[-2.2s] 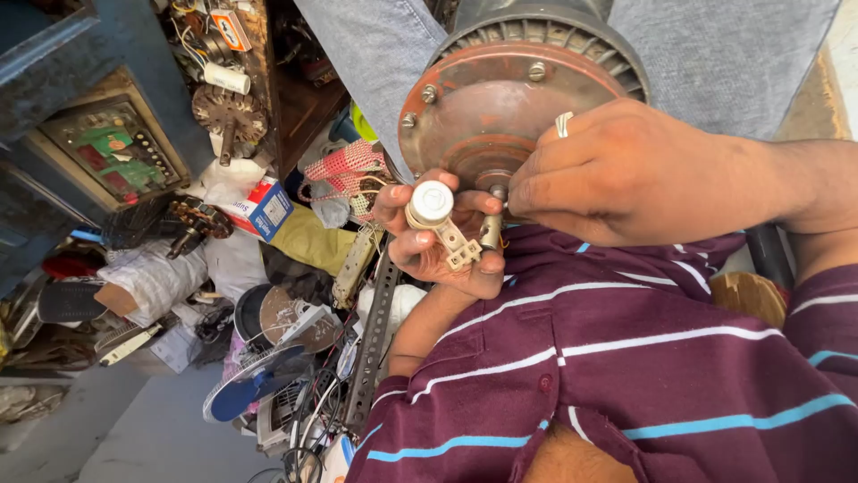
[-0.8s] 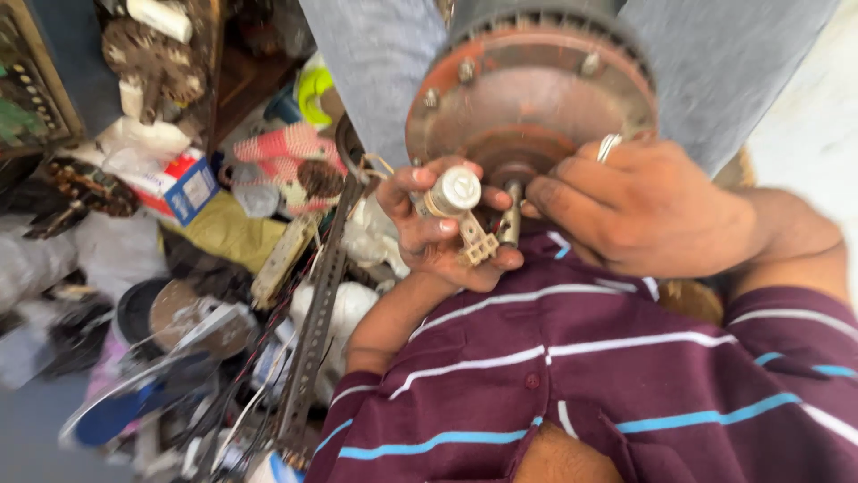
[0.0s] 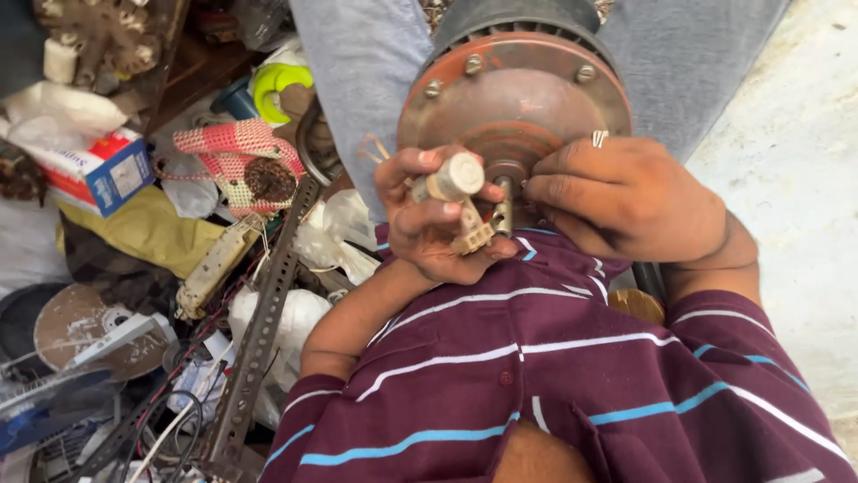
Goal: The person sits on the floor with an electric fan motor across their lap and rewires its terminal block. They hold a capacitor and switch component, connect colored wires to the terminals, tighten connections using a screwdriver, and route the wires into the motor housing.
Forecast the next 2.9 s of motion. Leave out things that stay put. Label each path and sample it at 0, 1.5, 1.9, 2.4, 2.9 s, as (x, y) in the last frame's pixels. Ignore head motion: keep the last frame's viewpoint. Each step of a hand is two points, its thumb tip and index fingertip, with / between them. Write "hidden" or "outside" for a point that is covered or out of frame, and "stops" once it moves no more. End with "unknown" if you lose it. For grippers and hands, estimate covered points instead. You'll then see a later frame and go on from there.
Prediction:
white capacitor with terminal block: (456, 188) (462, 190) (460, 189) (453, 196) outside
left hand: (515, 247)/(461, 204) (522, 246)/(470, 204) (518, 249)/(465, 209) (512, 252)/(459, 211) (435, 28)/outside
right hand: (547, 211)/(529, 188) (549, 215)/(542, 189) (548, 220)/(531, 185) (557, 224)/(520, 189) outside

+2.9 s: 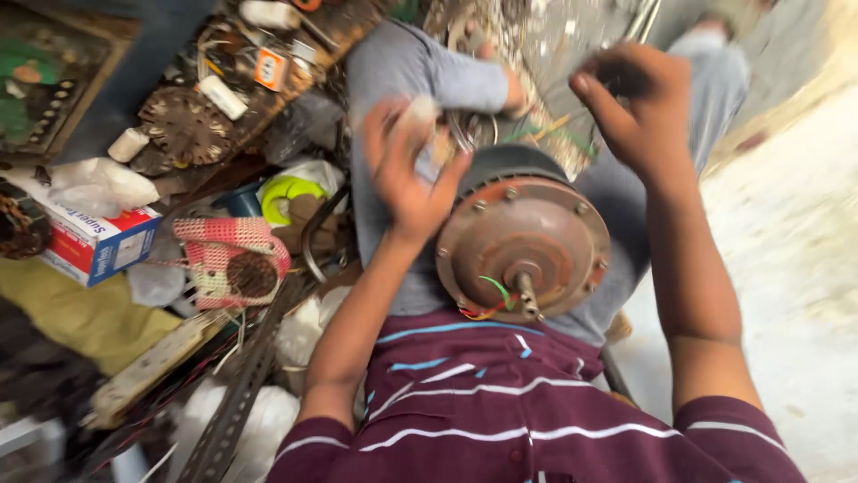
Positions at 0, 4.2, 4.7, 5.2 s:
white capacitor with terminal block: (417, 121) hidden (548, 67) (552, 60)
left hand: (471, 153)/(433, 120) (551, 105)/(554, 71) (556, 96)/(557, 58) (561, 94)/(560, 54)
right hand: (576, 79)/(589, 86) outside unknown

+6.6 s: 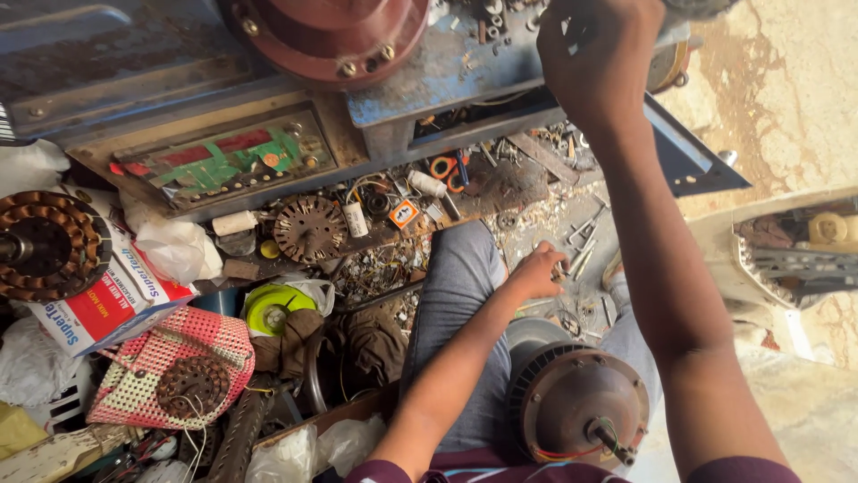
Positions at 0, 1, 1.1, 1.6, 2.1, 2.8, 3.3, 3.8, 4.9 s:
white capacitor with terminal block: (559, 270) (579, 412) (572, 415) (568, 413) (568, 412) (574, 411) (570, 411) (568, 413) (595, 413)
small metal screw: hidden (636, 419) (634, 421) (625, 420) (617, 420) (616, 420) (618, 418) (607, 420) hidden
left hand: (560, 292)/(566, 267) (600, 447)/(609, 434) (597, 454)/(610, 446) (587, 442)/(608, 442) (591, 446)/(610, 439) (599, 441)/(614, 437) (595, 444)/(611, 438) (590, 441)/(608, 440) (614, 460)/(618, 426)
right hand: (551, 28)/(555, 26) (656, 438)/(646, 421) (653, 442)/(643, 421) (641, 445)/(631, 420) (630, 443)/(624, 414) (635, 443)/(622, 408) (637, 440)/(623, 406) (628, 435)/(615, 408) (636, 443)/(628, 417)

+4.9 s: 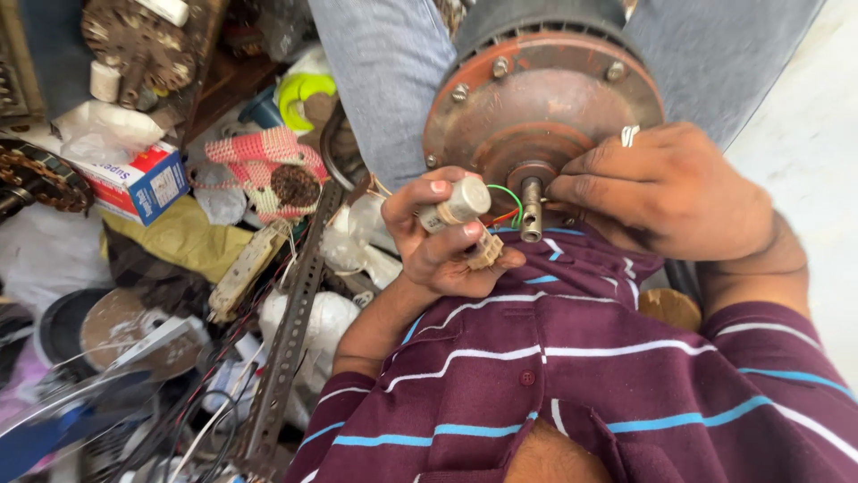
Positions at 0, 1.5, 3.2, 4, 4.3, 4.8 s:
white capacitor with terminal block: (464, 209) outside outside (347, 160) (357, 147) (364, 147)
left hand: (524, 256)/(473, 228) outside outside (410, 198)/(370, 164) (419, 164)/(400, 152) (435, 177)/(405, 154)
right hand: (583, 219)/(552, 190) outside outside (425, 139)/(420, 126) (432, 157)/(407, 134) (435, 154)/(407, 124)

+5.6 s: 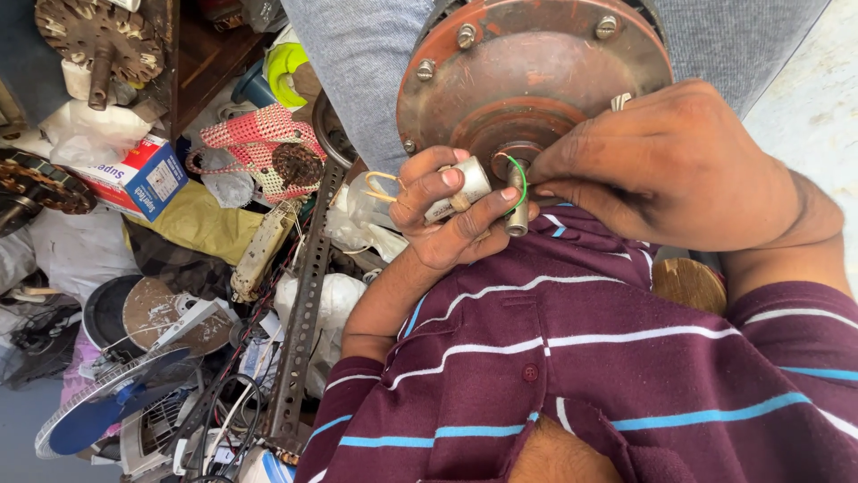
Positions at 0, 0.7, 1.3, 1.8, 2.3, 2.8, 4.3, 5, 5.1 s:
white capacitor with terminal block: (460, 189) (458, 190) (457, 191) (421, 202) (384, 231) (413, 257) (400, 294) (489, 165) (486, 174)
round reddish-brown fan motor: (532, 78) (532, 78) (532, 78) (532, 78) (532, 78) (532, 78) (532, 78) (492, 94) (498, 85)
left hand: (539, 207)/(516, 195) (538, 207)/(515, 197) (542, 209)/(516, 198) (506, 256)/(462, 201) (427, 284)/(320, 214) (492, 307)/(330, 263) (479, 335)/(325, 363) (511, 213)/(481, 205) (511, 219)/(484, 216)
right hand: (554, 200)/(542, 174) (553, 205)/(533, 167) (564, 199)/(535, 170) (557, 196)/(535, 172) (572, 210)/(556, 184) (582, 200)/(546, 177) (476, 304)/(444, 286) (554, 202)/(547, 155) (555, 221)/(540, 173)

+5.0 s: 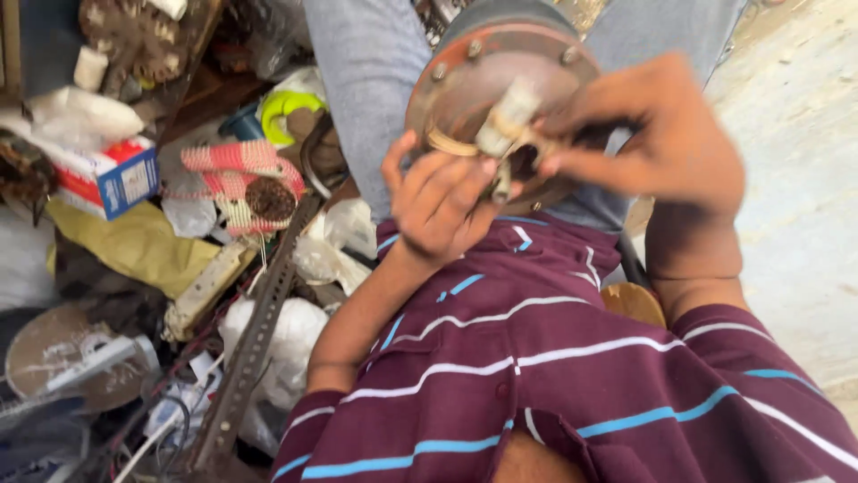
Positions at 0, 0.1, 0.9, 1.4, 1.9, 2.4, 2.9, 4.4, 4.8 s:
white capacitor with terminal block: (505, 125) (503, 129) (528, 231) (534, 214) (545, 203) (539, 207) (543, 213) (521, 168) (522, 172)
round reddish-brown fan motor: (505, 91) (511, 86) (524, 85) stops
left hand: (510, 184)/(491, 164) (509, 191)/(490, 179) (517, 239)/(506, 186) (548, 251)/(489, 198) (544, 237)/(498, 179) (540, 229)/(491, 179) (515, 201)/(536, 173) (552, 178)/(495, 130) (551, 184)/(490, 139)
right hand: (551, 160)/(550, 120) (552, 172)/(545, 132) (558, 197)/(539, 197) (566, 238)/(542, 183) (560, 226)/(546, 167) (536, 192)/(545, 174) (535, 179)/(546, 176) (549, 147)/(544, 135) (542, 143)/(537, 131)

